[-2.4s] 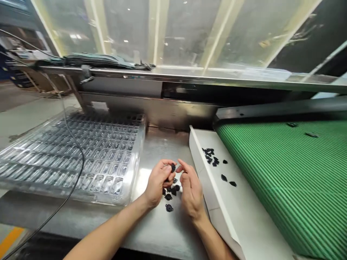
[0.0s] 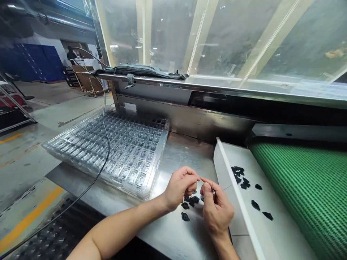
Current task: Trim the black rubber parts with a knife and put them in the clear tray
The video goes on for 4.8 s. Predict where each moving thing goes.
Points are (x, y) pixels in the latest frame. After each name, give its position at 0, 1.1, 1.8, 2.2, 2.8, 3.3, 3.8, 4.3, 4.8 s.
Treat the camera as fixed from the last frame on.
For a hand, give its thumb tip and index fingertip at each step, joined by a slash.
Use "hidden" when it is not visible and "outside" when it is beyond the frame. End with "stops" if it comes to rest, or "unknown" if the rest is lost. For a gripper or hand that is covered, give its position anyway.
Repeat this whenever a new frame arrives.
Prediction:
metal trimming knife: (213, 192) (186, 191) (189, 192) (177, 190) (167, 192) (167, 192) (167, 192) (166, 192) (166, 195)
black rubber part: (255, 205) (255, 205) (255, 205) (255, 205) (255, 205) (261, 195) (269, 181) (279, 164) hidden
left hand: (201, 175)/(196, 178) (155, 118)/(151, 116) (151, 114)/(151, 112) (221, 138)/(217, 139) (253, 186)/(251, 182) (233, 195)/(238, 196) unknown
right hand: (205, 185)/(201, 179) (187, 189)/(182, 185) (188, 188)/(182, 184) (182, 190)/(177, 187) (169, 192)/(171, 188) (171, 192)/(171, 188) (169, 192)/(169, 187) (169, 193)/(170, 190) (169, 196)/(168, 191)

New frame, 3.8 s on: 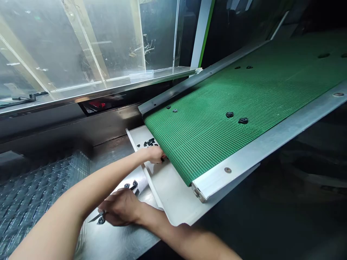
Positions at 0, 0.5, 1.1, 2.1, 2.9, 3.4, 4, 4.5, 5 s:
metal trimming knife: (100, 215) (100, 215) (100, 218) (95, 223) (97, 224) (94, 236) hidden hidden (112, 200)
black rubber part: (151, 144) (142, 133) hidden hidden (125, 184) (126, 180) (126, 180) (126, 180) hidden
black rubber part: (175, 110) (175, 110) (175, 110) (175, 110) (175, 110) (175, 110) (163, 107) (148, 171) outside
black rubber part: (168, 107) (168, 107) (168, 107) (168, 107) (168, 107) (168, 107) (168, 107) (156, 106) outside
right hand: (102, 213)/(101, 207) (103, 213)/(104, 208) (104, 216)/(102, 212) (99, 219)/(98, 213) (100, 223)/(103, 217) (97, 231)/(100, 225) (98, 229)/(105, 224) (102, 223)/(108, 218) (110, 203)/(109, 199)

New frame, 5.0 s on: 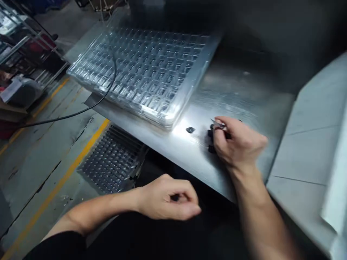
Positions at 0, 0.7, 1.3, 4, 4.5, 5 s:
metal trimming knife: (220, 125) (221, 127) (221, 129) hidden hidden (287, 90)
left hand: (200, 214)/(193, 212) (129, 160)/(128, 162) (127, 163)/(125, 163) unknown

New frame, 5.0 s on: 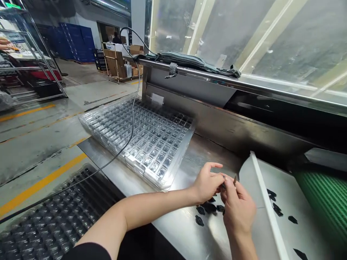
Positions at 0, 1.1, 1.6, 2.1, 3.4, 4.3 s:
metal trimming knife: (235, 181) (239, 190) (255, 205) (249, 196) (249, 198) (226, 186)
black rubber part: hidden (221, 187) (225, 188) (227, 189) (224, 186) (220, 177)
left hand: (227, 181)/(222, 168) (229, 182)/(225, 186) (231, 187)/(221, 188) (229, 190)/(225, 187) (229, 183)/(227, 183) (223, 175)/(218, 173)
right hand: (226, 177)/(220, 175) (229, 184)/(223, 181) (252, 191)/(265, 189) (238, 185)/(230, 181) (232, 185)/(232, 178) (226, 187)/(224, 172)

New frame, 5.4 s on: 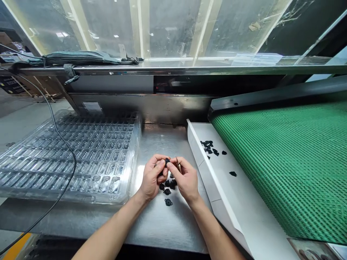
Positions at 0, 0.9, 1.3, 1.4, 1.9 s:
metal trimming knife: (178, 165) (173, 171) (169, 173) (169, 174) (183, 169)
left hand: (166, 159)/(168, 159) (119, 125)/(121, 124) (119, 114)/(117, 116) (118, 112)/(116, 114) (169, 154)/(171, 155)
right hand: (168, 163)/(168, 165) (167, 167)/(164, 163) (165, 168)/(160, 166) (164, 169)/(159, 166) (173, 167)/(171, 161)

